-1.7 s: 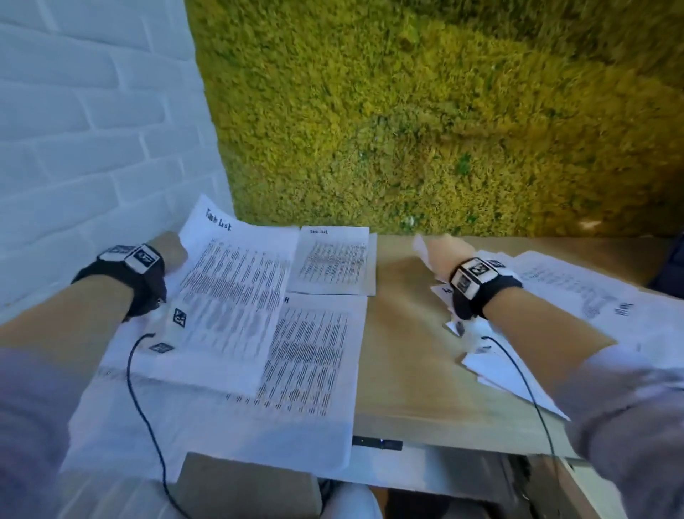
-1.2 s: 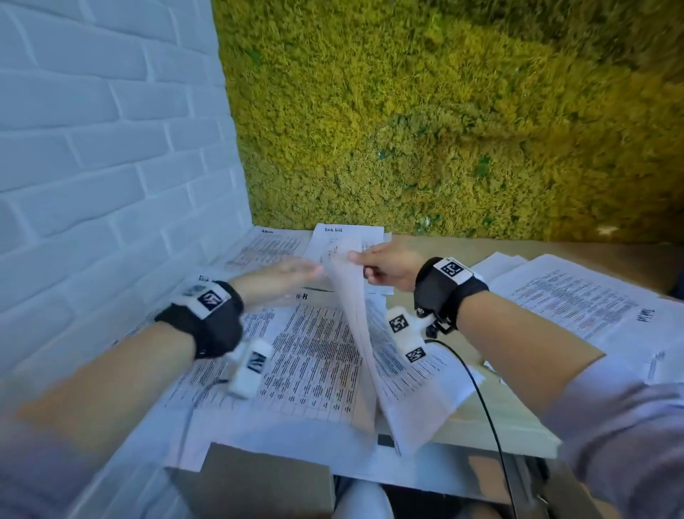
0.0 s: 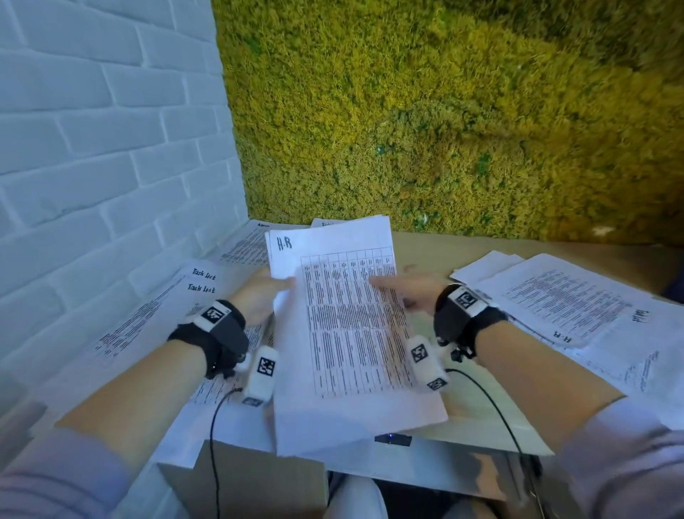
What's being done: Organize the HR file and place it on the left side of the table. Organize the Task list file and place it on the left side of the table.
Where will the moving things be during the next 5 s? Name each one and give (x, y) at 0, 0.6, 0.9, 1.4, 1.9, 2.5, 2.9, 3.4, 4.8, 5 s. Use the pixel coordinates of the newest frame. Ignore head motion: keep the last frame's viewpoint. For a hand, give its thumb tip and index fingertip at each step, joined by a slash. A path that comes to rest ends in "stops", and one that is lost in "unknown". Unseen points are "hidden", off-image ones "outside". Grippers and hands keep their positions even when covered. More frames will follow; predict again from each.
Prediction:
HR sheets: (351, 332) (335, 357) (350, 361) (350, 361) (350, 361) (350, 361) (350, 361) (350, 361) hidden hidden
HR sheet: (529, 324) (529, 324) (529, 324) (541, 301) (539, 289) (478, 281) (455, 213) (387, 223) (347, 321) (347, 321)
left hand: (298, 284)/(305, 273) (304, 307)/(302, 282) (431, 299)/(433, 297) (508, 325)/(479, 316) (513, 327)/(498, 304) (412, 251)/(411, 256) (400, 264)/(401, 253) (355, 266)/(356, 245) (391, 350)/(382, 311) (397, 327)/(389, 312)
right hand: (369, 281)/(384, 288) (379, 320)/(382, 319) (491, 329)/(507, 323) (513, 297)/(519, 298) (500, 275)/(495, 285) (517, 274)/(521, 278) (494, 242)/(490, 252) (434, 261)/(436, 258) (439, 323)/(451, 325) (587, 320)/(620, 309)

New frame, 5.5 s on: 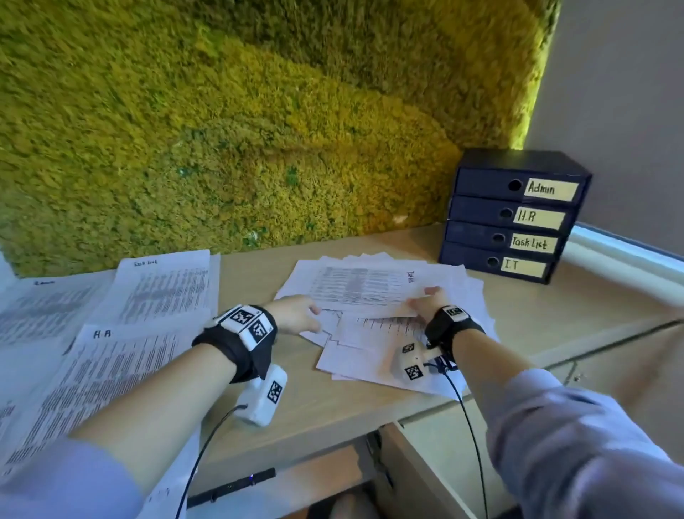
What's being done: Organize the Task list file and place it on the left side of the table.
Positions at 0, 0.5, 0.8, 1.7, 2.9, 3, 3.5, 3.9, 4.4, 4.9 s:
Task list sheets: (358, 287) (343, 355) (349, 340) (337, 306) (313, 283) (317, 289) (309, 283) (128, 252) (84, 276) (13, 306)
left hand: (320, 326)/(318, 310) (308, 291)/(291, 277) (302, 296)/(306, 290) (256, 306)/(260, 277) (268, 258)/(265, 261) (257, 267)/(258, 275) (317, 256)/(303, 257) (192, 263)/(184, 266) (108, 335)/(112, 347) (115, 397)/(120, 359)
right hand: (409, 305)/(420, 296) (380, 249)/(372, 244) (385, 238)/(370, 239) (422, 234)/(412, 229) (382, 211)/(379, 218) (394, 211)/(391, 219) (349, 184)/(333, 183) (268, 237)/(287, 212) (252, 301)/(248, 303) (186, 288)/(197, 292)

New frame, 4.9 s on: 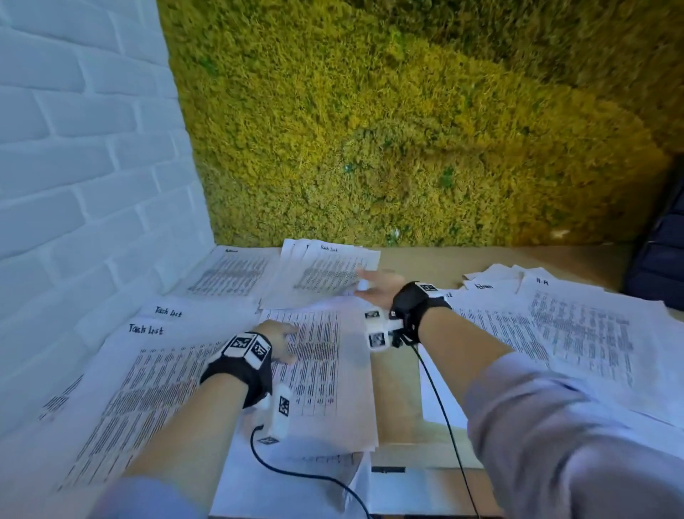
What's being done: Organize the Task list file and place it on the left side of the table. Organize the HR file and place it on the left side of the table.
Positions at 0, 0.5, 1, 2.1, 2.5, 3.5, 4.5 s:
Task list sheets: (326, 275) (365, 282) (365, 282) (365, 282) hidden hidden hidden
Task list sheets: (492, 342) (507, 373) (505, 368) (380, 271) (334, 276) (328, 277) (328, 277)
HR sheets: (582, 334) (582, 334) (582, 334) (582, 334) (582, 334) (616, 325) (622, 326)
left hand: (294, 358)/(295, 326) (297, 355)/(267, 326) (441, 349)/(410, 329) (320, 267)/(329, 290) (308, 292)/(272, 292) (495, 325)/(497, 333) (511, 306)/(535, 331)
right hand: (355, 275)/(358, 279) (491, 331)/(536, 326) (508, 340)/(537, 321) (434, 309)/(439, 311) (374, 287)/(380, 287) (550, 337)/(559, 353) (575, 327)/(548, 341)

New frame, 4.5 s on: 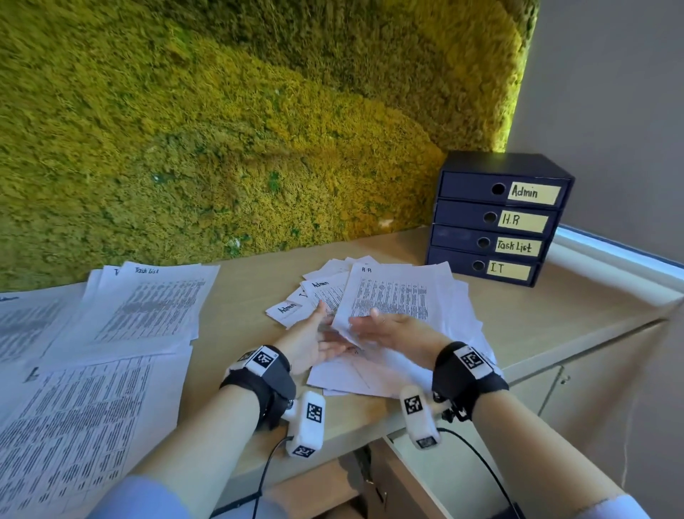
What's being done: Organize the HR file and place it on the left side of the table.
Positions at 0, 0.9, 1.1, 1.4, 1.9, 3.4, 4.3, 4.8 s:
HR sheets: (390, 305) (377, 308) (373, 308) (374, 304) (264, 306) (166, 343) (192, 362) (165, 363)
left hand: (323, 302)/(347, 321) (361, 323)/(349, 326) (360, 300)/(350, 319) (340, 331)/(347, 323) (244, 308)/(240, 306) (100, 422)/(69, 425) (120, 420)/(66, 402) (52, 418)/(21, 435)
right hand: (368, 311)/(354, 328) (374, 309)/(366, 320) (389, 314)/(383, 323) (398, 315)/(390, 318) (241, 330)/(253, 337) (235, 370)/(219, 364) (232, 387)/(230, 370) (231, 400)/(222, 386)

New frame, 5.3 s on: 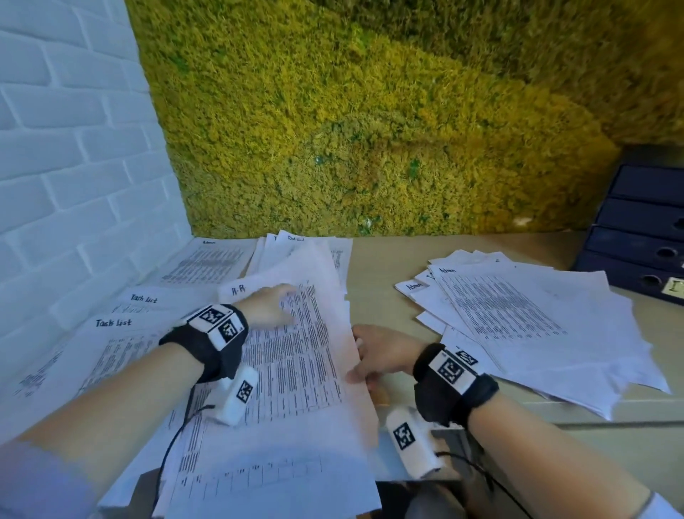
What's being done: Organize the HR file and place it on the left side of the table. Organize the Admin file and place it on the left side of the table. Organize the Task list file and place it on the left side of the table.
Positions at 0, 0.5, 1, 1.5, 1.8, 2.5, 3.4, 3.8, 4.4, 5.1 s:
HR sheets: (289, 358) (289, 380) (286, 388) stops
Admin sheets: (508, 307) (508, 307) (508, 307) (467, 259) (363, 273) (294, 250) (260, 312) (222, 287) (192, 266) (203, 265)
left hand: (297, 319)/(298, 286) (281, 377)/(305, 336) (371, 303)/(377, 291) (423, 272)/(416, 288) (337, 274)/(326, 271) (200, 258)/(194, 268) (221, 292)/(214, 301) (175, 304)/(180, 308) (168, 349)/(167, 322) (414, 305)/(410, 300)
right hand: (350, 379)/(345, 361) (341, 360)/(345, 361) (474, 337)/(480, 332) (462, 279)/(463, 288) (396, 265)/(413, 275) (386, 250)/(386, 258) (300, 297)/(302, 289) (281, 300)/(280, 301) (206, 266)/(211, 271) (463, 329)/(481, 315)

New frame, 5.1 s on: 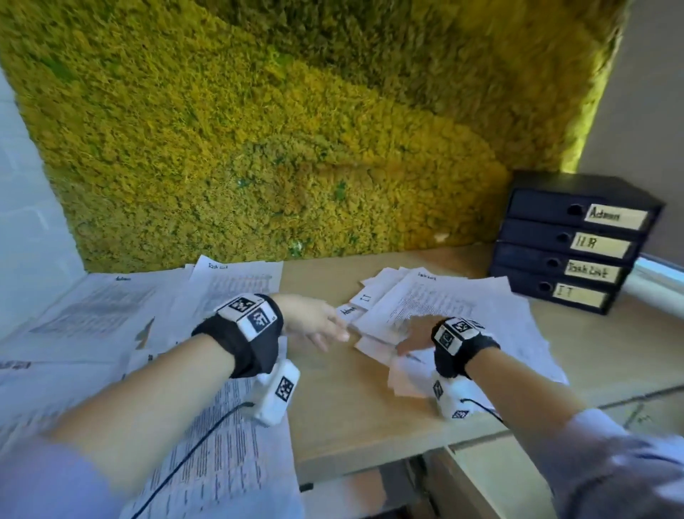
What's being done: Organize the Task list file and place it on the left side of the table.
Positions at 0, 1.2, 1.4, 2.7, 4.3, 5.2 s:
Task list sheets: (444, 310) (319, 316) (281, 303) (276, 350) (202, 297) (227, 305)
left hand: (349, 337)/(345, 331) (290, 300)/(266, 305) (225, 270)/(232, 280) (267, 361)/(261, 354) (206, 411)/(210, 361) (363, 353)/(359, 349)
right hand: (398, 353)/(414, 334) (359, 293)/(363, 293) (346, 298)/(354, 301) (358, 316)/(349, 314) (252, 293)/(260, 290) (410, 345)/(424, 344)

